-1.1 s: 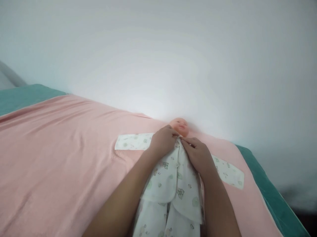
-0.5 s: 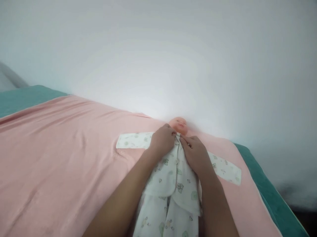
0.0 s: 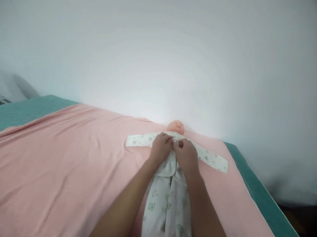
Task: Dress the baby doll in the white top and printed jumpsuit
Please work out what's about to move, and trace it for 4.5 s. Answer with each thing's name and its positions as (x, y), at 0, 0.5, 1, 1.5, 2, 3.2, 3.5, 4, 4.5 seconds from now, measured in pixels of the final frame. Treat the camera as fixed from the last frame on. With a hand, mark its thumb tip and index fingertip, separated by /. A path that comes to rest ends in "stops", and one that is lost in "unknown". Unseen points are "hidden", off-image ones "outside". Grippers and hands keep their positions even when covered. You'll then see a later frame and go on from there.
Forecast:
left hand: (170, 139)/(174, 139) (176, 140)/(177, 141) (176, 141)/(178, 142) (174, 139)/(178, 137) (172, 142)/(175, 138) (172, 156)/(174, 157) (174, 157)/(176, 158) (174, 157)/(174, 156) (175, 157)/(174, 148)
right hand: (175, 141)/(177, 145) (179, 142)/(178, 143) (178, 143)/(178, 141) (175, 144)/(175, 141) (174, 146)/(176, 139) (176, 158)/(179, 162) (177, 158)/(177, 157) (174, 160)/(176, 157) (172, 160)/(175, 155)

